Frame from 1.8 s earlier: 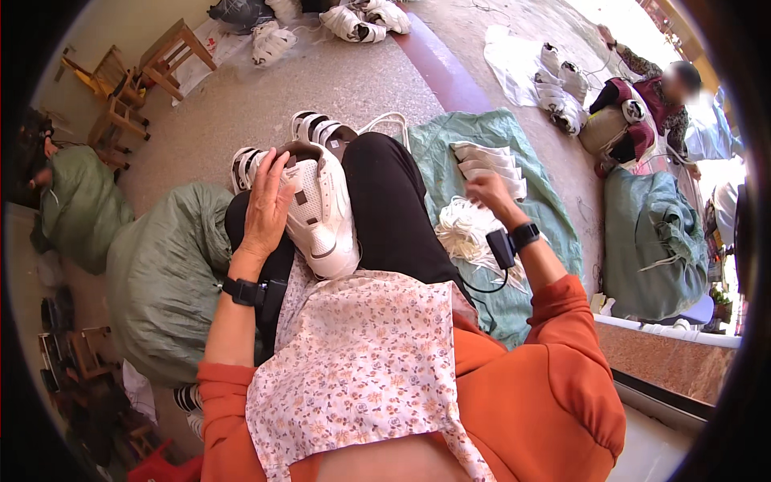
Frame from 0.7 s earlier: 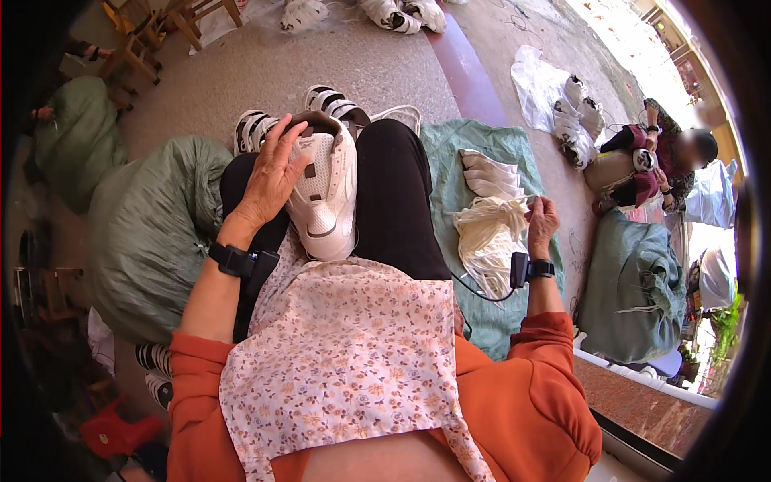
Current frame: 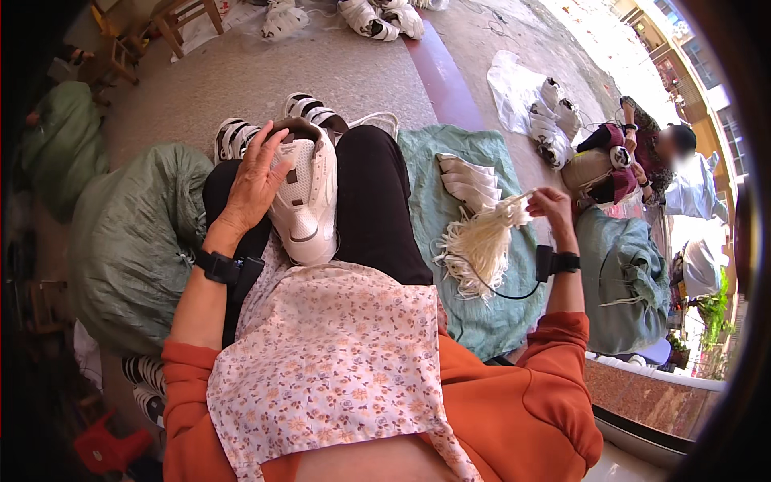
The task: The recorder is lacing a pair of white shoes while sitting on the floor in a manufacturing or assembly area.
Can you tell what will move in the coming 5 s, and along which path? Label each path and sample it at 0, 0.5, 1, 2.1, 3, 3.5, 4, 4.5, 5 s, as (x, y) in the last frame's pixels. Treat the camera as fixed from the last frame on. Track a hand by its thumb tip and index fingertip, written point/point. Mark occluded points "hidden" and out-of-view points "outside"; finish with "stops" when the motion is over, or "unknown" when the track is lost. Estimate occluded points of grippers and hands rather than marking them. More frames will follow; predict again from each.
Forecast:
white sneaker upper: (304, 193) (296, 192) (304, 194) hidden (302, 190) (298, 194) (301, 193) (275, 203) (275, 203)
white shoelace: hidden hidden hidden hidden hidden hidden hidden (366, 215) (319, 213)
bundle of white shoelaces: (482, 243) (455, 240) (466, 233) (471, 284) stops
right hand: (535, 192)/(531, 194) (466, 238)/(462, 236) (439, 241)/(431, 233) (511, 227)/(508, 235) (564, 222)/(561, 225) unknown

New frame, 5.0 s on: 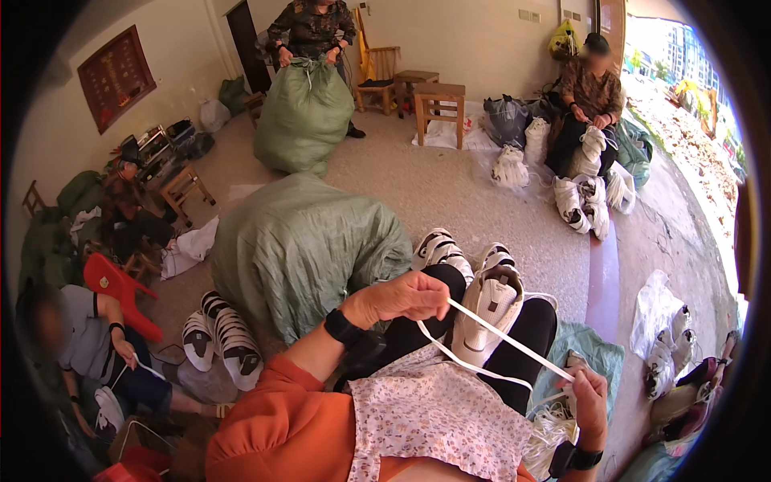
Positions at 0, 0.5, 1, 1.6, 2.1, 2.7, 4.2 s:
white shoelace: (506, 337) (458, 283) (418, 300) (436, 354) (458, 368) (474, 380) (467, 373)
left hand: (448, 306)/(437, 322) (362, 240)/(369, 247) (321, 244)/(334, 239) (274, 253)/(283, 251) (454, 251)/(464, 250) (510, 284)/(506, 269) (485, 326)/(492, 314)
right hand: (578, 375)/(567, 391) (633, 372)/(629, 370) (642, 407)/(643, 400) (639, 445)/(640, 438) (596, 325)/(590, 321) (515, 278)/(512, 275) (506, 327)/(507, 325)

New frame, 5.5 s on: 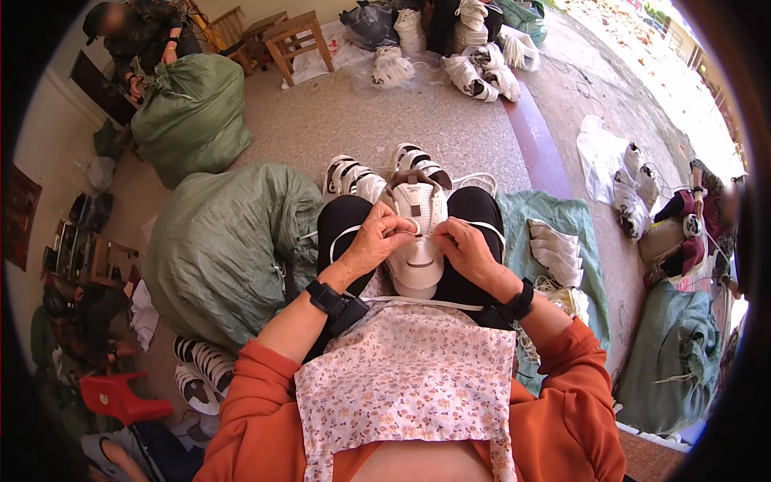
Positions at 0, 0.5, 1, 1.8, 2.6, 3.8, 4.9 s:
white shoelace: (420, 301) (420, 301) (410, 300) (413, 300) (402, 301) (414, 236) (420, 236)
left hand: (412, 239)/(414, 232) (413, 239)/(415, 231) (362, 216)/(358, 210) (407, 234)/(406, 229) (291, 195)/(303, 197) (154, 297)/(156, 299) (401, 244)/(400, 243)
right hand: (439, 239)/(440, 236) (433, 237)/(433, 234) (428, 236)/(430, 232) (423, 236)/(422, 229) (451, 252)/(456, 244) (632, 263)/(629, 254) (449, 234)/(453, 238)

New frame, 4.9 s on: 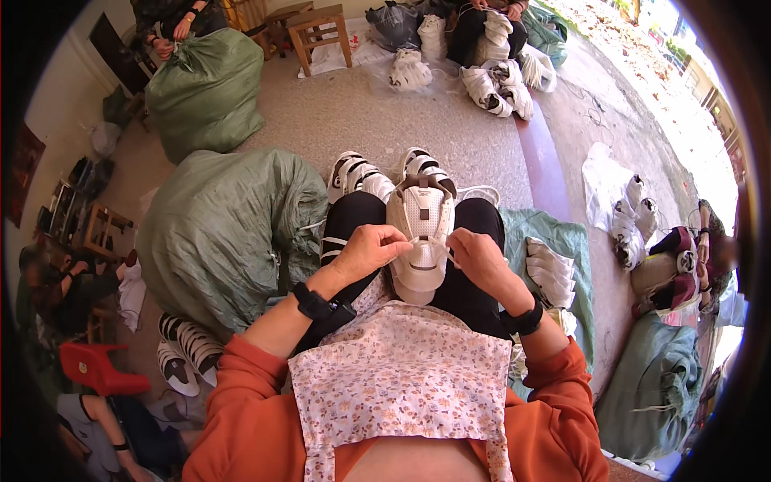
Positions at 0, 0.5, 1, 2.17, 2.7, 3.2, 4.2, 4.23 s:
left hand: (405, 245)/(404, 245) (392, 249)/(394, 248) (404, 240)/(403, 240) (407, 233)/(400, 234) (409, 237)/(405, 235) (413, 227)/(409, 225) (402, 247)/(404, 234) (402, 246)/(403, 234)
right hand: (452, 242)/(456, 245) (446, 239)/(444, 257) (441, 239)/(447, 249) (442, 244)/(441, 224) (443, 243)/(442, 224) (442, 245)/(445, 226) (424, 233)/(422, 230) (420, 235)/(418, 232)

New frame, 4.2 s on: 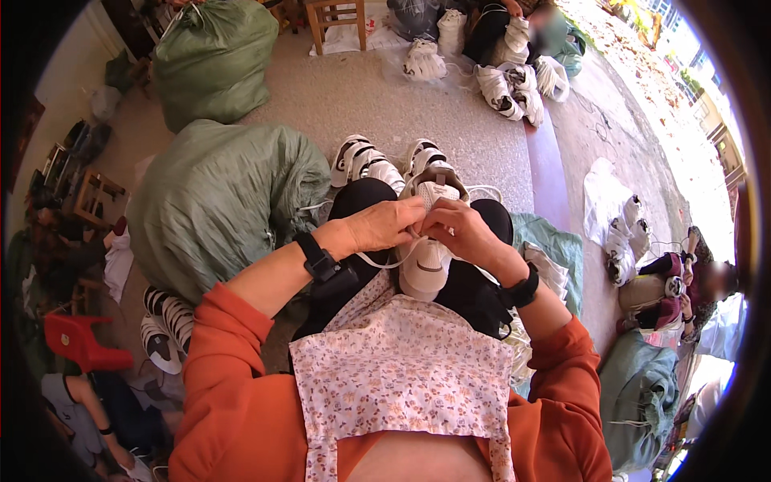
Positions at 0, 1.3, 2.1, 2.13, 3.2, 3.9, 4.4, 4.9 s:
white shoelace: (424, 240) (421, 246) (417, 249) (417, 249) (443, 244) (444, 240) (428, 242) (429, 241)
left hand: (411, 239)/(415, 227) (409, 240)/(403, 237) (411, 239)/(406, 236) (412, 239)/(406, 236) (438, 236)/(441, 229) (442, 228)/(444, 222) (423, 174)/(435, 182) (414, 190)/(417, 206)
right hand: (433, 230)/(431, 228) (421, 236)/(420, 229) (425, 239)/(424, 233) (425, 240)/(425, 234) (448, 257)/(450, 235) (450, 260)/(457, 236) (441, 211)/(440, 216) (445, 192)/(435, 198)

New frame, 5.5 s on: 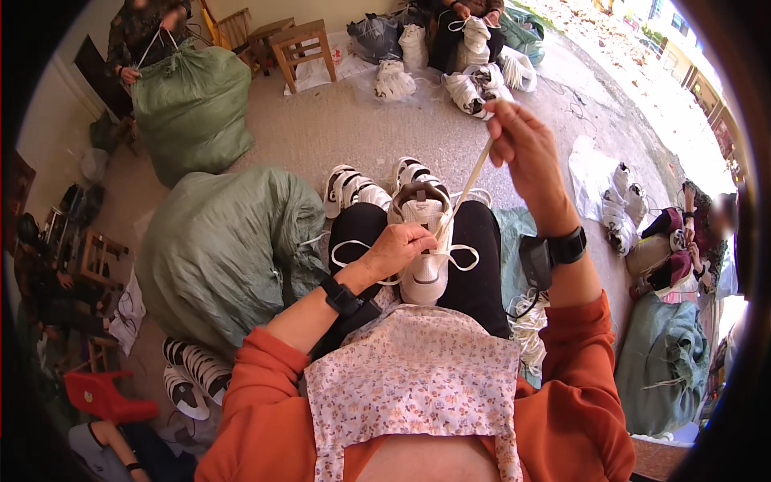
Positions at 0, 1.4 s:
white sneaker upper: (424, 243) (437, 257)
left hand: (433, 240)/(433, 240) (411, 207)/(410, 171)
right hand: (501, 110)/(482, 116) (411, 198)/(404, 205)

